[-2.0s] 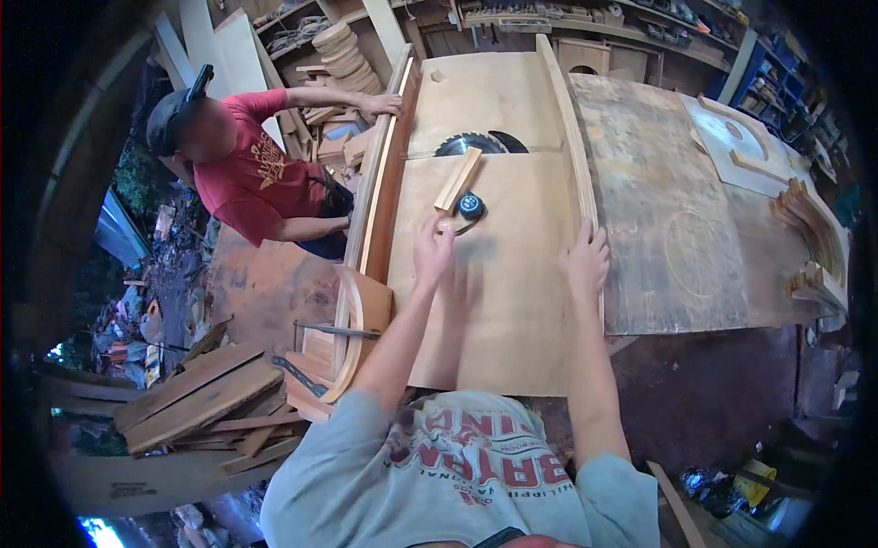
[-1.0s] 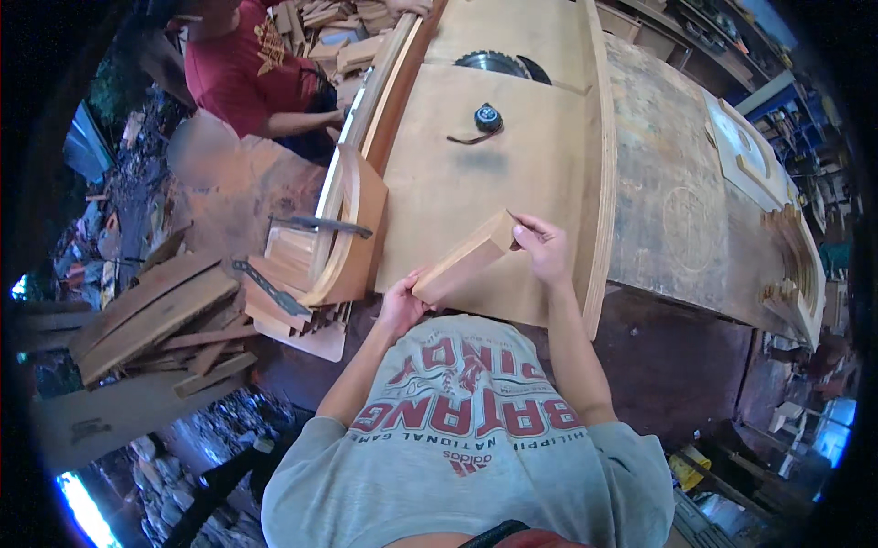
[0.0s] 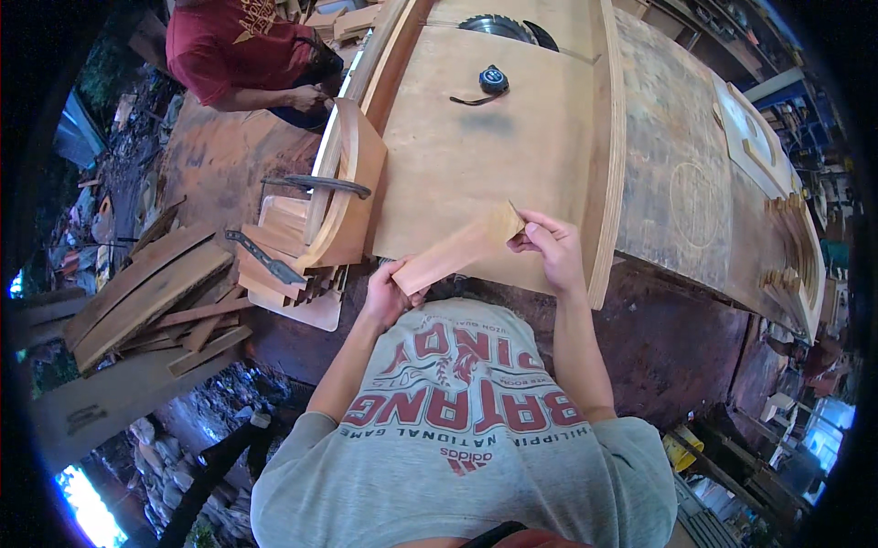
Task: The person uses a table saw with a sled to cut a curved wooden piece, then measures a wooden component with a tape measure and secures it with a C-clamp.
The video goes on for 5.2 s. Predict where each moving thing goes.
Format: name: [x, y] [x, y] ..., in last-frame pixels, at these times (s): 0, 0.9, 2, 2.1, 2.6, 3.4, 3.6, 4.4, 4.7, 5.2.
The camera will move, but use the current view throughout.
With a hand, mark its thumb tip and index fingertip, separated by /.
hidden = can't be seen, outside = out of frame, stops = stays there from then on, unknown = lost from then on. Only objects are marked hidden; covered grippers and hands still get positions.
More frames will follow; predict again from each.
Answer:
short mitred wooden block: [458, 249] [451, 263] [426, 256] [427, 257] [432, 265] [443, 266] [438, 262] [435, 281] [447, 276] [406, 300]
left hand: [397, 259]/[422, 259] [439, 275]/[452, 275] [404, 250]/[437, 259] [402, 250]/[441, 261] [403, 250]/[442, 278] [440, 295]/[425, 269] [443, 293]/[426, 266] [432, 303]/[424, 276] [444, 308]/[441, 282] [405, 323]/[406, 310]
right hand: [528, 224]/[513, 213] [498, 217]/[486, 209] [506, 216]/[485, 206] [506, 217]/[485, 206] [507, 219]/[488, 210] [481, 254]/[471, 247] [497, 228]/[506, 200] [488, 253]/[484, 243] [477, 250]/[471, 248] [435, 265]/[429, 267]

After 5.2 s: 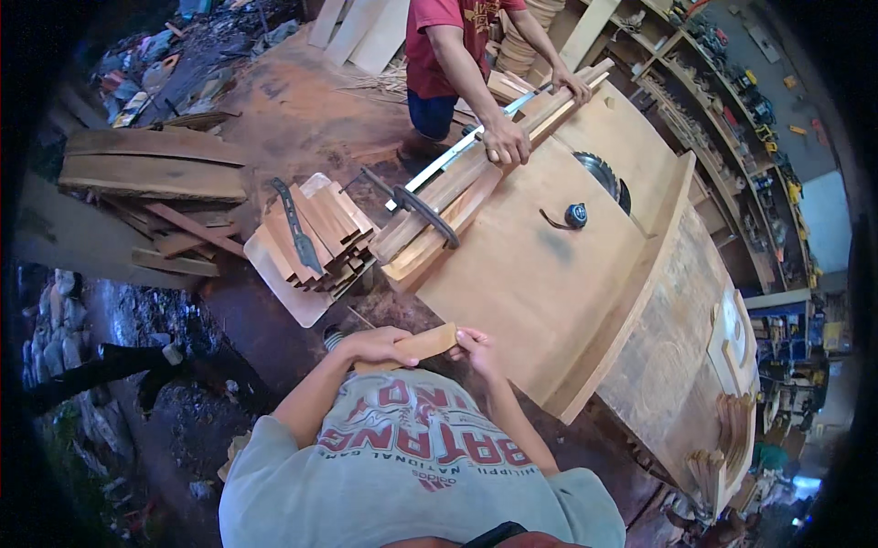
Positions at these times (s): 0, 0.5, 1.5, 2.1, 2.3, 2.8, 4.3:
short mitred wooden block: [418, 345] [306, 325] [198, 267] [182, 195] [201, 149] [289, 73] [536, 168]
left hand: [415, 365]/[413, 353] [305, 329]/[314, 327] [197, 282]/[201, 283] [180, 192]/[192, 197] [190, 152]/[205, 153] [278, 75]/[293, 77] [496, 88]/[491, 99]
right hand: [457, 330]/[448, 329] [338, 290]/[330, 297] [217, 250]/[212, 258] [207, 175]/[203, 180] [220, 140]/[221, 138] [277, 70]/[301, 57] [520, 178]/[530, 187]

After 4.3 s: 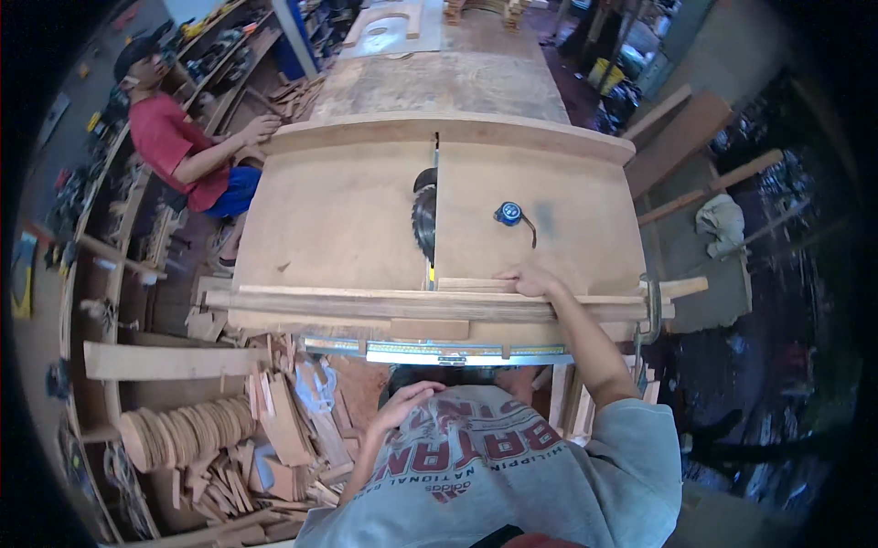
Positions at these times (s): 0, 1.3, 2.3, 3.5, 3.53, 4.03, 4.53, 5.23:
short mitred wooden block: [477, 285] [485, 287] [485, 287] [498, 281] [496, 281] [401, 275] [332, 102] hidden
left hand: [433, 393]/[442, 387] [646, 335]/[672, 307] [641, 333]/[668, 310] [530, 285]/[523, 273] [524, 287]/[518, 278] [429, 284]/[425, 275] [549, 296]/[543, 292] [614, 297]/[606, 280]
right hand: [503, 291]/[493, 279] [630, 387]/[638, 369] [647, 384]/[642, 380] [654, 371]/[650, 374] [655, 371]/[650, 374] [657, 368]/[652, 372] [652, 369]/[647, 369] [658, 382]/[642, 372]

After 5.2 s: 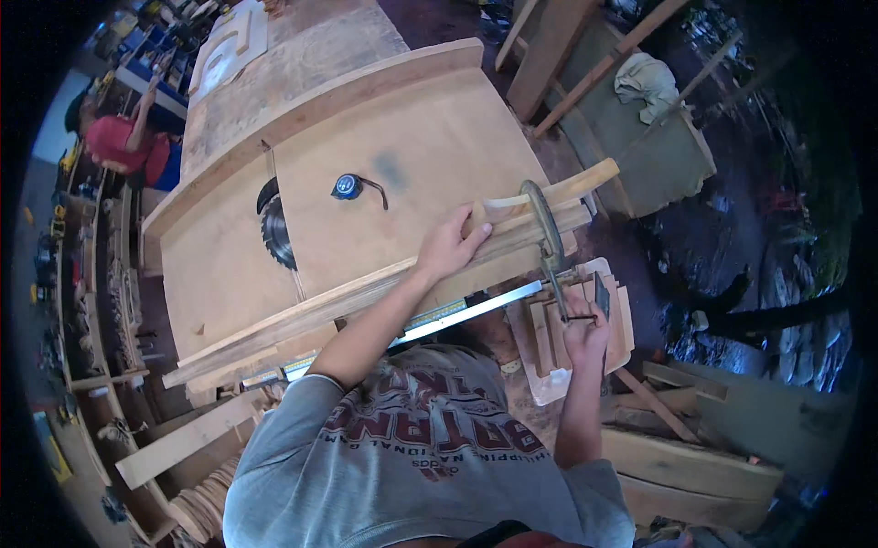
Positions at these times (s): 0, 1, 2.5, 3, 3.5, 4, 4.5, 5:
curved wooden piece: [542, 200] [549, 195] [546, 190] [475, 173] [244, 282] [228, 289] [270, 283] [276, 294]
metal C-clamp: [546, 236] [549, 232] [560, 207] [611, 189] [468, 179] [461, 182] stops
left hand: [488, 228]/[478, 209] [487, 227]/[476, 207] [494, 222]/[472, 202] [406, 217]/[393, 200] [209, 330]/[200, 311] [192, 336]/[188, 317] [206, 318]/[206, 295] [219, 329]/[214, 320]
right hand: [601, 303]/[579, 295] [563, 316]/[557, 309] [566, 215]/[576, 217] [633, 201]/[635, 191] [472, 167]/[468, 165] [398, 217]/[395, 205] [274, 290]/[281, 270] [281, 302]/[295, 292]

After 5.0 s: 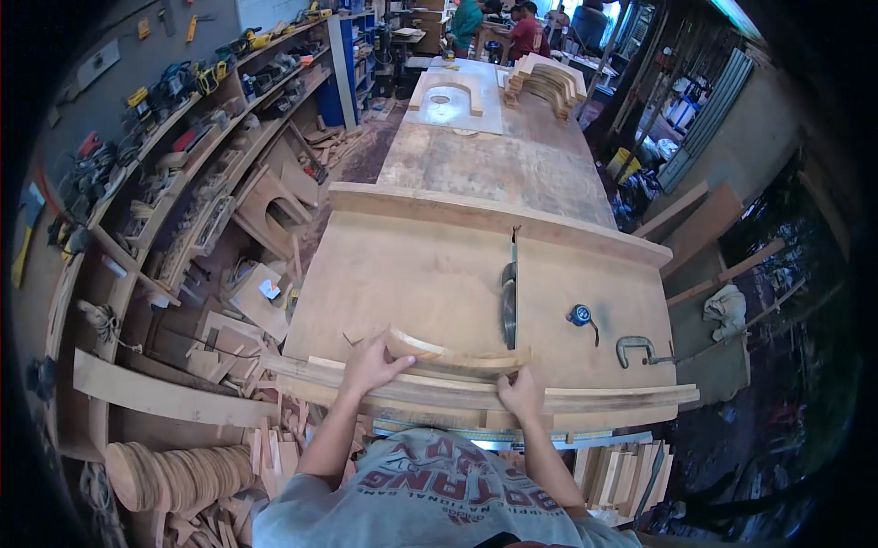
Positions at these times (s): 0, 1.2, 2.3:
curved wooden piece: [457, 359] [455, 360] [403, 368]
left hand: [409, 361]/[395, 345] [396, 358]/[391, 351] [356, 366]/[350, 350]
right hand: [502, 375]/[512, 373] [502, 378]/[512, 382] [483, 399]/[472, 363]

